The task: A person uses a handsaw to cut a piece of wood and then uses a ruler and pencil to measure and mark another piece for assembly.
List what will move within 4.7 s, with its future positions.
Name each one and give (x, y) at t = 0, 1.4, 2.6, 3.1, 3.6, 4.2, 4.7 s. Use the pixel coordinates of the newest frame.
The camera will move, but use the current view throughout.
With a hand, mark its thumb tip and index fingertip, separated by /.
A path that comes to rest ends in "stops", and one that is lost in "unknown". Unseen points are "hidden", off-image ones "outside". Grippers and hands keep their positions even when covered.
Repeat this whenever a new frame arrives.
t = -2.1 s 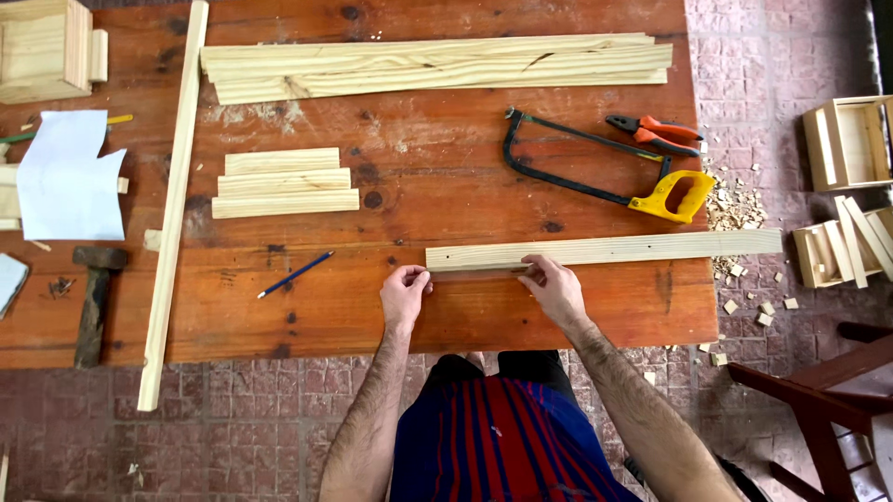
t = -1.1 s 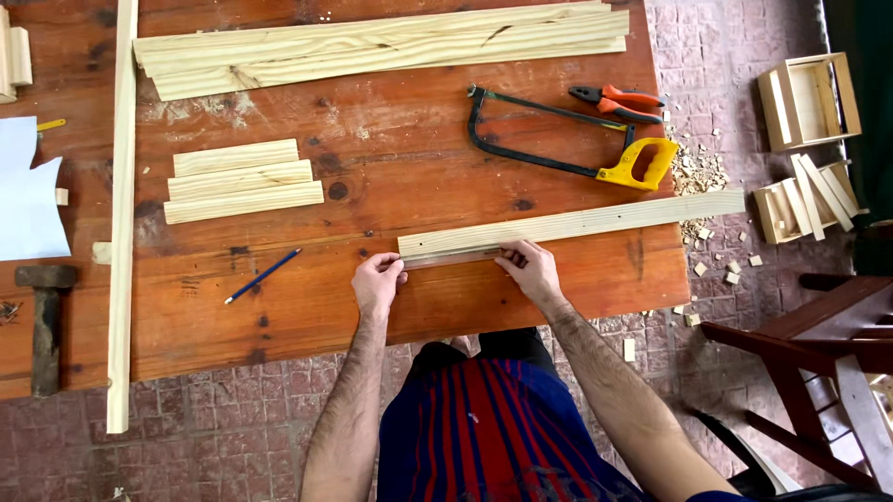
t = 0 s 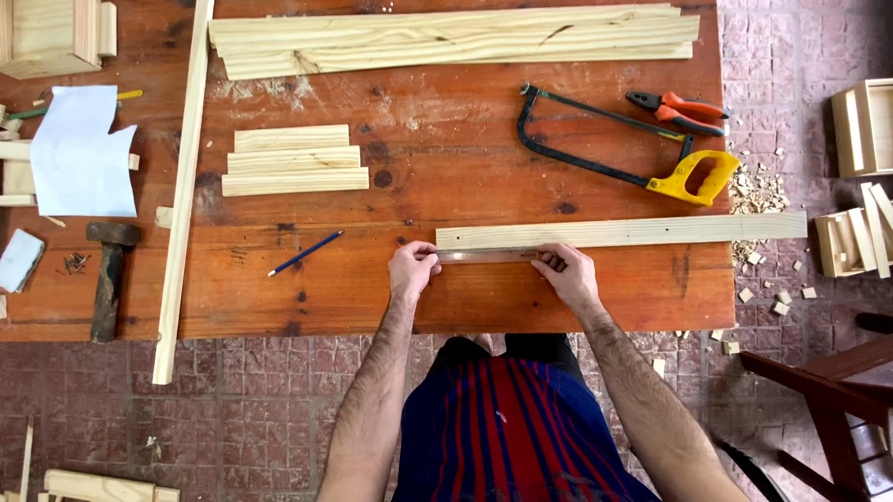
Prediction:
clear plastic ruler: (488, 255) (491, 258) (499, 289) (573, 270) (570, 257) (597, 256) (602, 255)
left hand: (433, 256)/(434, 247) (436, 257)/(436, 250) (444, 288)/(442, 281) (526, 269)/(517, 258) (535, 260)/(531, 248) stops
right hand: (535, 264)/(538, 249) (538, 267)/(539, 251) (567, 258)/(544, 248) (566, 254)/(540, 246) (574, 253)/(557, 238) (642, 262)/(641, 256) (646, 263)/(647, 254)

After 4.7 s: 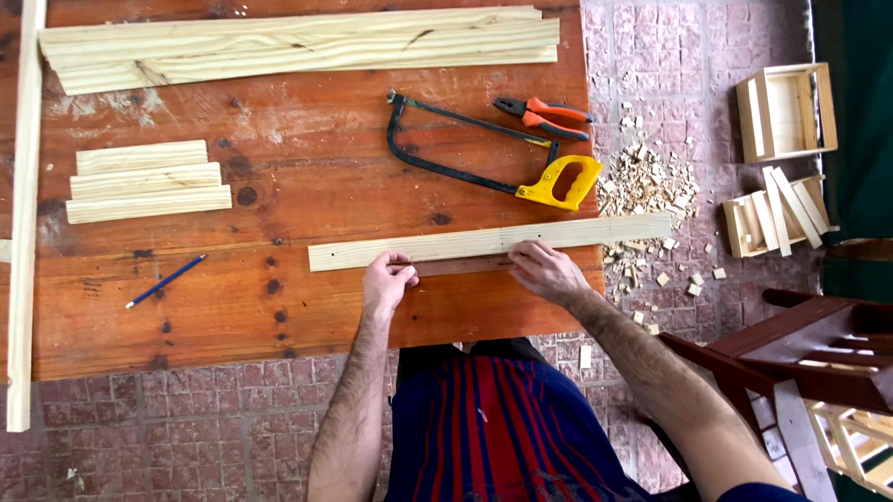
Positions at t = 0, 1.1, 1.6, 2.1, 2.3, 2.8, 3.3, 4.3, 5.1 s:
clear plastic ruler: (462, 265) (464, 262) (462, 262) (459, 264) (444, 260) (359, 219) (352, 193) stops
blue pencil: (166, 280) (166, 280) (166, 280) (166, 280) (166, 280) (166, 280) (233, 259) (405, 244) (395, 238)
left hand: (411, 269)/(409, 259) (412, 264)/(404, 260) (411, 262)/(404, 259) (412, 265)/(408, 258) (405, 256)/(405, 250) (250, 285)/(231, 273) (237, 281)/(234, 267) (330, 272)/(327, 246) (318, 268)/(313, 240)
right hand: (512, 269)/(512, 260) (513, 264)/(514, 256) (510, 265)/(512, 256) (507, 272)/(509, 258) (478, 272)/(473, 246) (390, 231)/(387, 208) (286, 266)/(272, 234) (380, 250)/(377, 244) (370, 249)/(366, 243)

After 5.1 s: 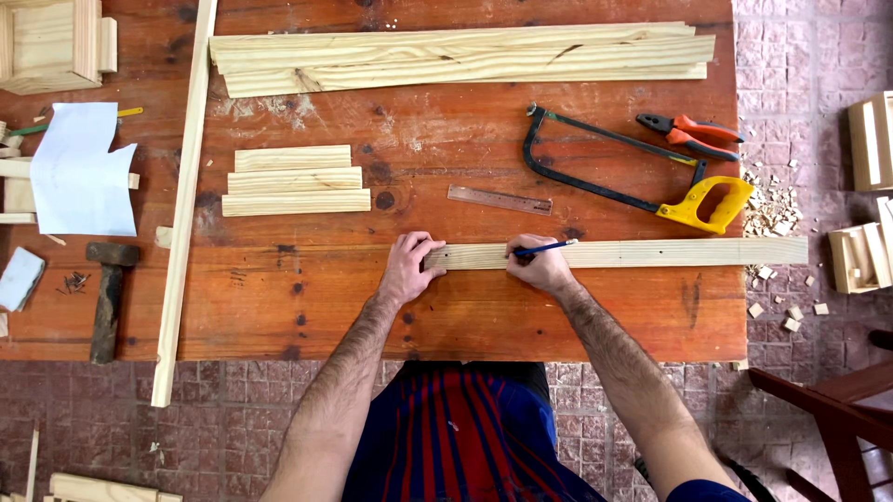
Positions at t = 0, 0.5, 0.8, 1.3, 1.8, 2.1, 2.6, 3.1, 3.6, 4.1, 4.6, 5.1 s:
blue pencil: (541, 248) (551, 249) (550, 247) (565, 235) (559, 273) (536, 275) (494, 281) (536, 276) (530, 274) (529, 272) (523, 274) (520, 259)
pine slat with two small holes: (615, 254) (615, 254) (615, 254) (615, 254) (581, 253) (517, 255) (461, 263) (441, 262) (422, 262) stops
left hand: (445, 272)/(444, 245) (446, 274)/(444, 246) (445, 273)/(443, 244) (443, 273)/(442, 244) (410, 269)/(408, 243) (354, 270)/(350, 243) (442, 276)/(440, 248) (423, 275)/(421, 248) (416, 275)/(406, 249) (417, 272)/(409, 246) (424, 274)/(416, 249) (426, 276)/(415, 249)
right hand: (508, 257)/(505, 251) (515, 259)/(514, 253) (516, 254)/(514, 249) (525, 251)/(523, 247) (542, 248)/(532, 241) (514, 270)/(517, 245) (472, 280)/(473, 251) (511, 278)/(519, 244) (504, 278)/(513, 245) (505, 278)/(513, 246) (499, 277)/(506, 247) (492, 260)/(483, 250)

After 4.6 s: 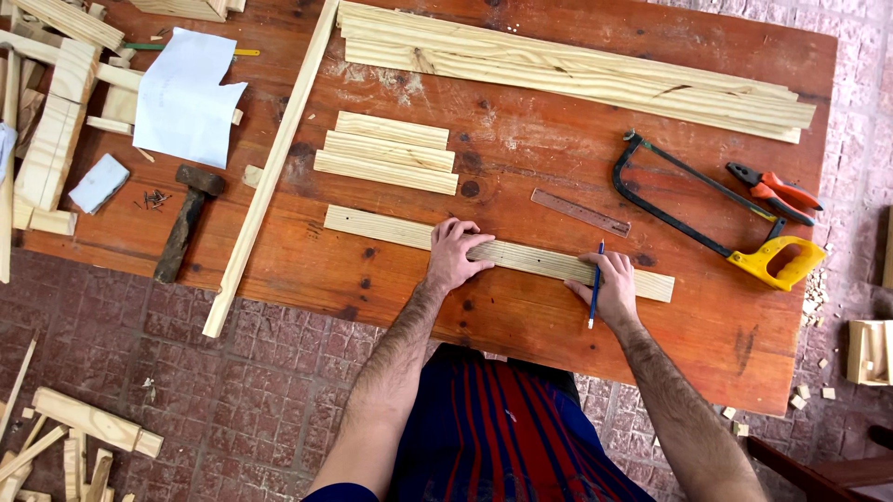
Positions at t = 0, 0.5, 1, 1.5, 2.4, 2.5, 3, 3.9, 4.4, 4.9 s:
blue pencil: (596, 284) (597, 270) (609, 269) (609, 272) (623, 270) (624, 272) (637, 265) (549, 146) stops
pine slat with two small holes: (497, 254) (497, 254) (497, 254) (497, 254) (497, 254) (497, 254) (497, 254) (497, 254) (497, 254) (505, 234)
left hand: (494, 265)/(491, 240) (496, 268)/(492, 240) (498, 266)/(493, 238) (499, 266)/(493, 238) (499, 266)/(493, 239) (499, 266)/(492, 238) (498, 265)/(492, 237) (484, 270)/(485, 237) (486, 270)/(486, 238) (493, 248)/(497, 219)
right hand: (567, 283)/(582, 256) (568, 265)/(562, 254) (575, 266)/(575, 259) (577, 269)/(577, 265) (589, 271)/(592, 264) (589, 269)/(592, 263) (595, 262)/(597, 255) (564, 163)/(573, 159) (563, 191)/(577, 179) (555, 264)/(558, 235)

